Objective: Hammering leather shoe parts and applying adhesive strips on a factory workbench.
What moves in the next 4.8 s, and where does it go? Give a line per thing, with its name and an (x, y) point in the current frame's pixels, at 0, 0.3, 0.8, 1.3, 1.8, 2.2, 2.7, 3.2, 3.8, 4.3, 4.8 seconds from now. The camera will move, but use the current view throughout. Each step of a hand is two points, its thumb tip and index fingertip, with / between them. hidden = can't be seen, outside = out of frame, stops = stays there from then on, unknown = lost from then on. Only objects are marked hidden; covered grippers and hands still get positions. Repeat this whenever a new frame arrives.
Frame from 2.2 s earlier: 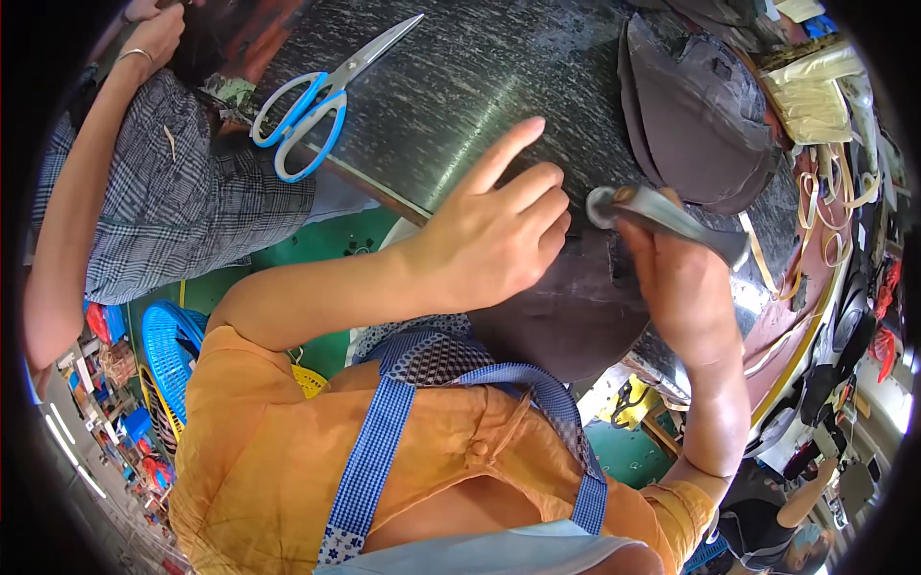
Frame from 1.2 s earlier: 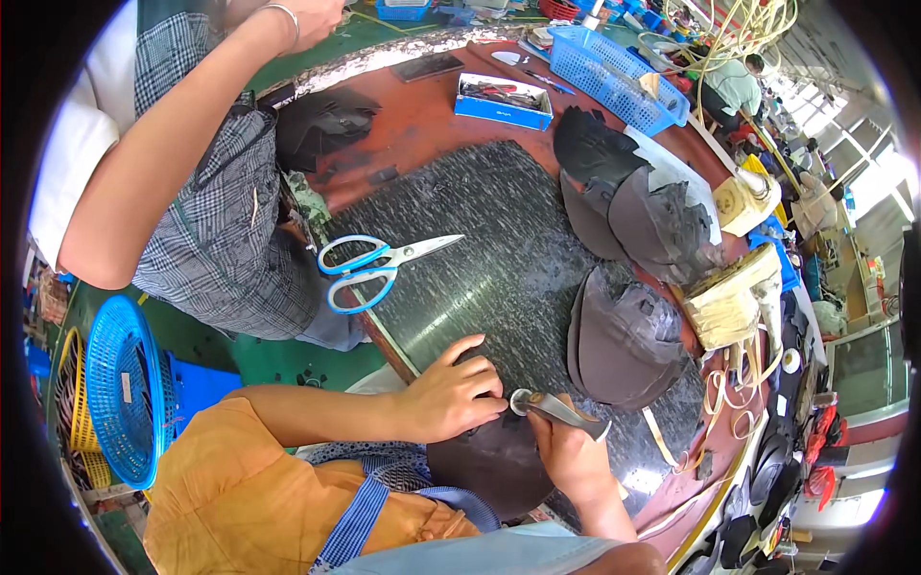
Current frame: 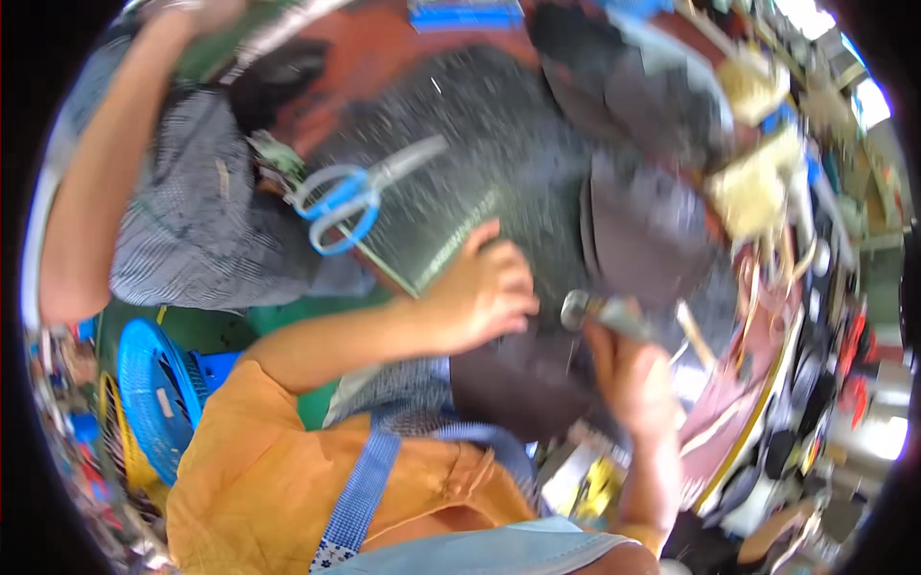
metal hammer with wooden handle: (612, 316) (627, 316) (601, 309) (602, 310) (600, 314) (587, 306) (611, 303) (605, 314) (730, 344) (688, 279) (683, 267)
dark brown leather shoe piece: (525, 381) (530, 383) (527, 381) (527, 385) (528, 387) (525, 389) (529, 388) (528, 386) (570, 342) (655, 238) (655, 238)
dark brown leather shoe piece: hidden hidden hidden hidden hidden hidden hidden hidden hidden (668, 115) (721, 120)
left hand: (515, 328)/(526, 311) (519, 326)/(535, 311) (519, 330)/(529, 308) (517, 332)/(526, 311) (517, 334)/(518, 315) (514, 335)/(519, 318) (513, 335)/(516, 320) (510, 335)/(498, 321) (577, 287)/(592, 276) (674, 81)/(687, 64) (722, 74)/(729, 50)
right hand: (589, 326)/(599, 318) (599, 323)/(602, 309) (570, 314)/(573, 302) (568, 310)/(576, 302) (567, 313)/(574, 307) (555, 307)/(566, 306) (570, 301)/(581, 299) (562, 311)/(576, 309) (702, 336)/(703, 327) (665, 275)/(671, 269) (663, 271)/(670, 274)

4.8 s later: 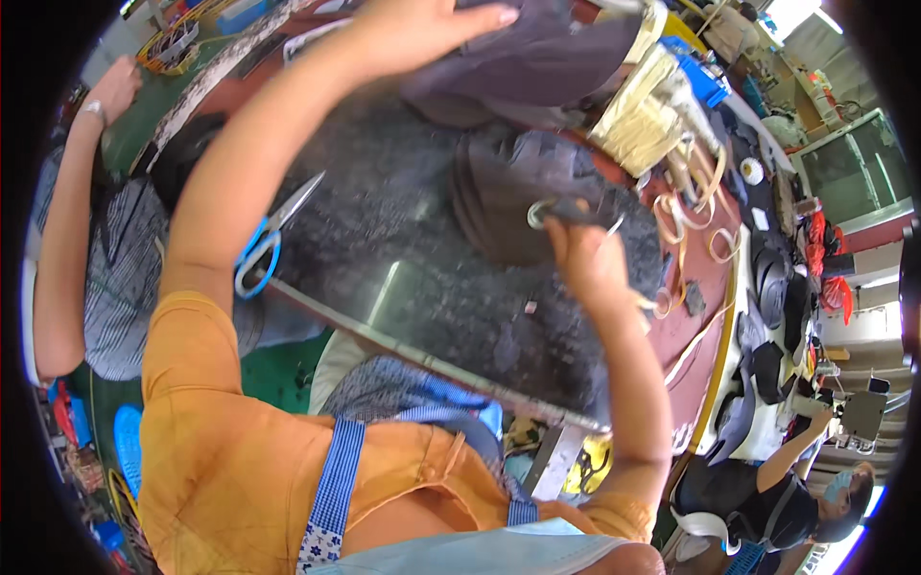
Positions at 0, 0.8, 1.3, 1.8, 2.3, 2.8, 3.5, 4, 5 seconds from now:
metal hammer with wooden handle: (573, 216) (505, 329) (538, 353) (534, 328) (530, 319) (520, 309) (498, 309) (491, 286) (458, 289)
dark brown leather shoe piece: (532, 60) (416, 366) (421, 354) (425, 351) (427, 353) (431, 352) (418, 348) (418, 348) (405, 355)
left hand: (513, 18)/outside (439, 302)/(458, 285) (452, 312)/(466, 302) (448, 318)/(441, 312) (447, 318)/(447, 311) (436, 318)/(447, 312) (416, 310)/(429, 302) (413, 321)/(420, 308) (414, 327)/(410, 309)
right hand: (552, 225)/(563, 227) (484, 340)/(483, 324) (505, 355)/(506, 341) (501, 330)/(508, 323) (497, 319)/(506, 315) (493, 311)/(498, 308) (469, 309)/(475, 302) (458, 296)/(459, 285) (438, 305)/(434, 296)

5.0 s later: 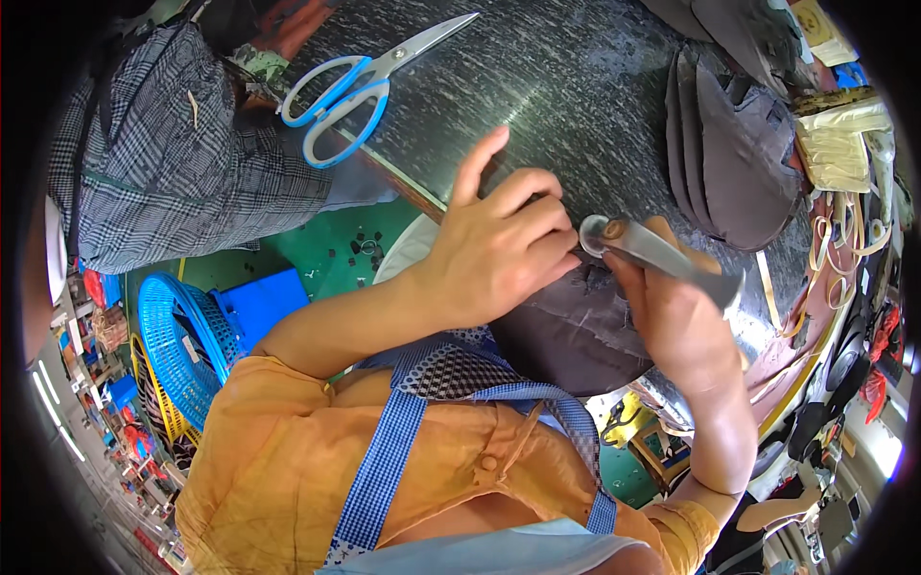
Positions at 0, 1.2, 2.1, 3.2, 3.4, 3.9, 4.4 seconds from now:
metal hammer with wooden handle: (659, 254) (683, 284) (757, 365) (807, 441) stops
dark brown leather shoe piece: (568, 328) (571, 324) (603, 283) (739, 187) (746, 163) stops
adhesive tape strip with tan backing: (768, 290) (768, 290) (768, 290) (768, 290) (768, 290) (768, 290) (777, 402)
long cream backing strip: hidden hidden hidden (828, 425) (807, 465) stops
left hand: (561, 266)/(566, 244) (551, 270)/(553, 254) (619, 225)/(639, 212) (809, 248)/(830, 242) (798, 278)/(813, 272) (804, 245)/(838, 241) (760, 396)/(766, 390)
right hand: (614, 258)/(616, 245) (630, 259)/(645, 256) (728, 341)/(740, 331) (852, 387)/(847, 381) (851, 363)/(856, 363) (824, 235)/(825, 237) (846, 485)/(844, 484)

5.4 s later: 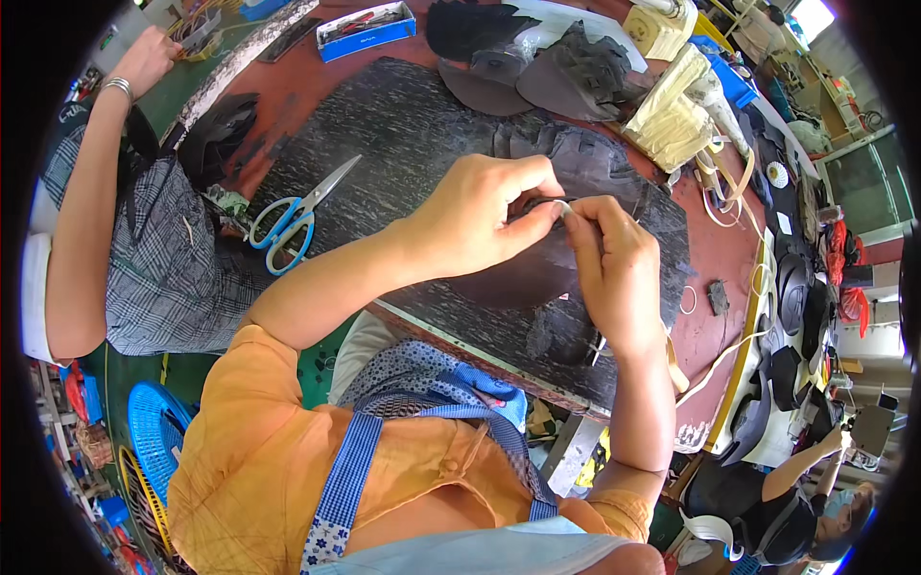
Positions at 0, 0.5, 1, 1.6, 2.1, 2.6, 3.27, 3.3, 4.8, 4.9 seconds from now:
dark brown leather shoe piece: (569, 184) (569, 184) (569, 184) (570, 249) (551, 286) (552, 277) (430, 213) stops
dark brown leather shoe piece: (530, 256) (515, 281) (424, 217) (417, 193) (417, 193) (417, 193) (417, 193) (417, 193) hidden hidden
dark brown leather shoe piece: hidden hidden hidden hidden (586, 163) (586, 163) (586, 163) (586, 163) (551, 270) (530, 276)
adhesive tape strip with tan backing: (576, 213) (617, 226) (609, 288) (629, 232) (614, 240) (656, 236) (598, 326) (593, 322) (621, 218) (606, 230)
left hand: (553, 217)/(544, 201) (507, 216)/(500, 214) (447, 165)/(441, 133) (596, 195)/(604, 168) (591, 225)/(597, 207) (547, 215)/(549, 209) (532, 145)/(545, 103) (538, 144)/(550, 105) (563, 267)/(544, 252) (527, 246)/(513, 235)
right hand: (570, 217)/(577, 215) (585, 235)/(621, 226) (648, 251)/(651, 263) (634, 229)/(634, 225) (602, 234)/(611, 234) (622, 238)/(661, 225) (659, 244)/(655, 266) (657, 243)/(653, 262) (606, 253)/(622, 256) (621, 255)/(632, 267)

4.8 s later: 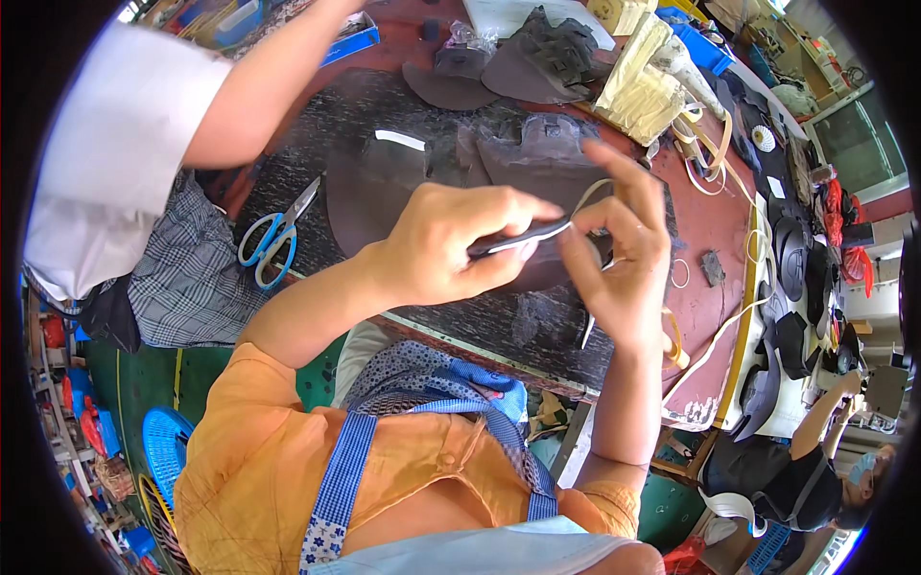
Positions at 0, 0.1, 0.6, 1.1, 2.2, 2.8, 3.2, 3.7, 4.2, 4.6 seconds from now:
dark brown leather shoe piece: (518, 252) (499, 260) (401, 187) stops
dark brown leather shoe piece: (544, 161) (544, 161) (558, 178) (553, 241) (517, 298) (472, 365) (471, 330) (476, 344) stops
adhesive tape strip with tan backing: (593, 194) (579, 209) (555, 273) (564, 283) (608, 225) (617, 259) (648, 322) stops
left hand: (526, 246)/(502, 232) (487, 229)/(471, 220) (546, 143)/(550, 116) (589, 187)/(586, 177) (520, 238)/(521, 234) (486, 283)/(499, 323) (480, 263)/(492, 241) (471, 292)/(481, 262) (466, 302)/(474, 287) (460, 311)/(469, 289)
right hand: (572, 229)/(587, 229) (588, 228)/(600, 239) (634, 208)/(628, 207) (613, 191)/(619, 191) (592, 239)/(601, 240) (544, 328)/(540, 323) (474, 347)/(472, 292) (488, 331)/(499, 289) (524, 318)/(505, 293) (515, 315)/(508, 292)

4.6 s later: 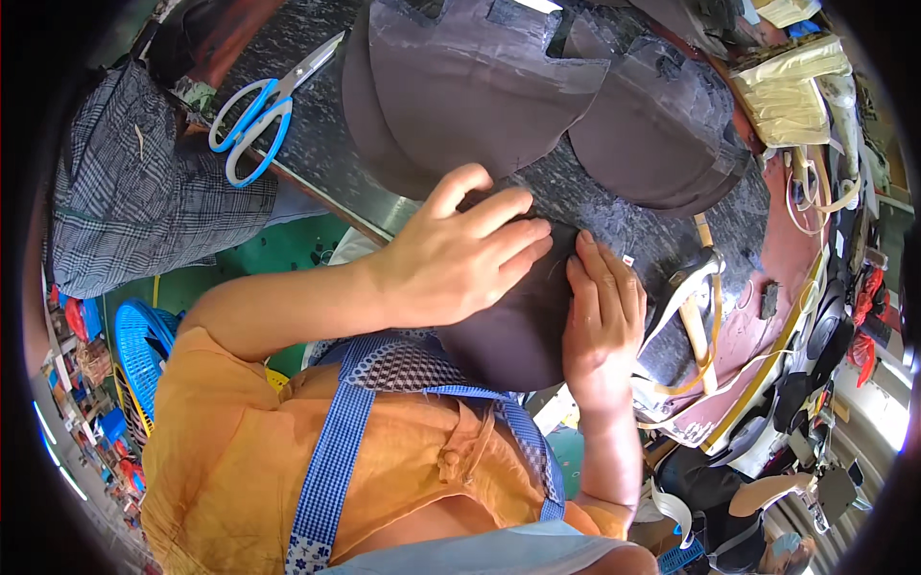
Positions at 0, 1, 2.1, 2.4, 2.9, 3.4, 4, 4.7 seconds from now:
dark brown leather shoe piece: (478, 86) (597, 208) (479, 308) (483, 310) (479, 309) (489, 295) (495, 303) (494, 308)
dark brown leather shoe piece: (515, 319) (765, 276) stops
left hand: (509, 270)/(530, 242) (517, 134)/(512, 97) (465, 244)/(516, 219) (489, 251)/(509, 220) (479, 259)/(491, 232) (432, 289)/(474, 235) (441, 299)/(473, 238) (476, 269)/(527, 200)
right hand: (575, 292)/(579, 262) (805, 286)/(816, 290) (557, 289)/(543, 247) (560, 289)/(543, 247) (559, 289)/(544, 248) (472, 332)/(531, 243) (553, 244)/(566, 209) (547, 250)/(539, 234)

